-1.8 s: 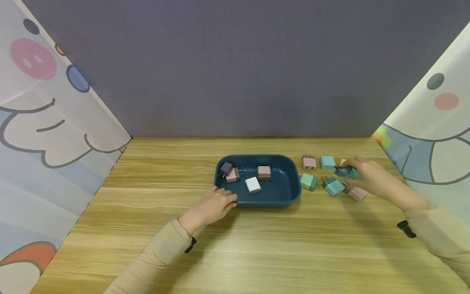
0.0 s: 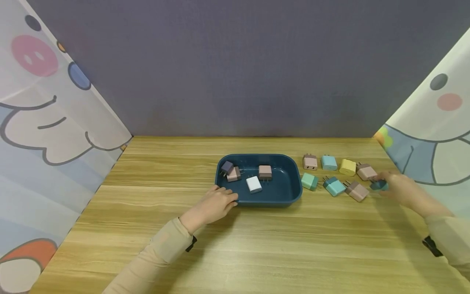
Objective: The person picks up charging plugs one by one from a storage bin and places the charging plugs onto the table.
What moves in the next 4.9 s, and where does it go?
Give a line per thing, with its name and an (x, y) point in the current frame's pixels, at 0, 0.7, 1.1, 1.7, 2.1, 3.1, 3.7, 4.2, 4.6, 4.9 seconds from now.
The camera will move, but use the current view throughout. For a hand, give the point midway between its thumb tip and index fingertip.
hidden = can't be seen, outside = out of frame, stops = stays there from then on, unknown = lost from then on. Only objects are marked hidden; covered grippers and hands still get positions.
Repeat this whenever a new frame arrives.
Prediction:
teal two-tone charging plug: (379, 185) (382, 190) (381, 191) (377, 192) (378, 196) (377, 196) (384, 198) stops
right hand: (385, 188) (389, 194) (388, 195) (386, 197) (389, 197) (385, 195) (373, 189) (358, 180) (344, 176) (336, 173)

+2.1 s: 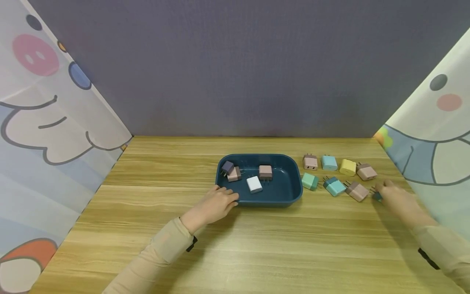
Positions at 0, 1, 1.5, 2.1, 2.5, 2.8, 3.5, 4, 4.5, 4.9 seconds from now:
right hand: (389, 197) (385, 195) (373, 189) (358, 180) (344, 176) (336, 173) (318, 168) (305, 166) (291, 169) (282, 169)

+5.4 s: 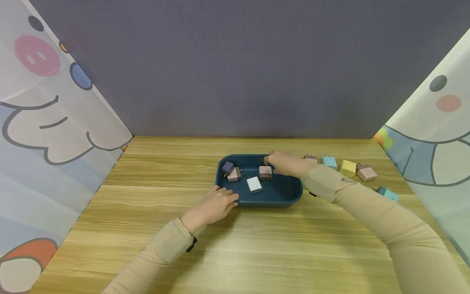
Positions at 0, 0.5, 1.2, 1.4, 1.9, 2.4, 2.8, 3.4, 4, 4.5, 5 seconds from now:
pink and brown charging plug: (265, 172) (265, 172) (263, 175) (263, 175) (263, 175) (263, 173) (266, 171) (273, 171) (285, 170) (297, 171) (309, 175)
right hand: (270, 171) (262, 174) (261, 177) (261, 178) (261, 178) (263, 177) (266, 176) (274, 175) (287, 175) (299, 176) (309, 180)

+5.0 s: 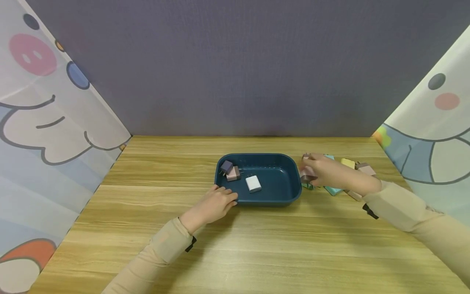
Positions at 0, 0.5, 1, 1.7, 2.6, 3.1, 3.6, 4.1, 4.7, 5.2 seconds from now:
pink and brown charging plug: (308, 174) (316, 181) (316, 191) (313, 198) (312, 202) stops
right hand: (308, 179) (317, 187) (316, 197) (316, 203) (315, 207) (315, 207) (315, 207) (312, 206) (311, 190) (300, 181)

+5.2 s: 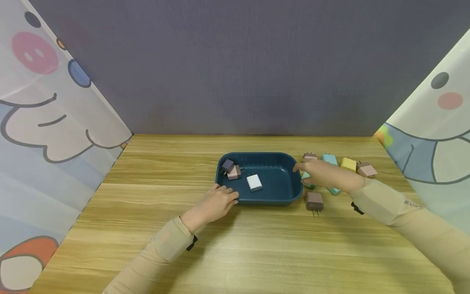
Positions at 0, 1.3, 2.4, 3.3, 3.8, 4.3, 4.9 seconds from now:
dark purple charging plug: (228, 165) (228, 165) (228, 165) (226, 169) (226, 171) (228, 173) (233, 174)
right hand: (301, 180) (254, 171) (228, 170) (224, 172) (225, 177) (225, 178) (232, 178)

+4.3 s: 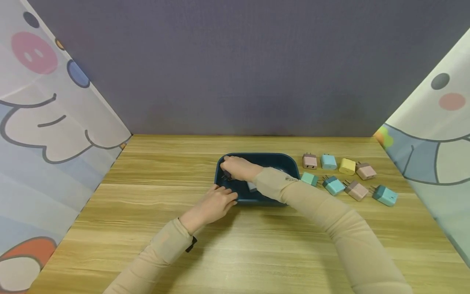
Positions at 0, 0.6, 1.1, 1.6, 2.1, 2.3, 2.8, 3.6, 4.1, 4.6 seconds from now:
dark purple charging plug: (227, 173) (232, 175) (240, 176) (250, 175) (266, 171) (272, 170) (287, 171) (312, 178) (328, 185) (336, 189)
right hand: (224, 178) (231, 179) (240, 181) (250, 180) (267, 177) (273, 177) (288, 176) (315, 182) (330, 190) (339, 193)

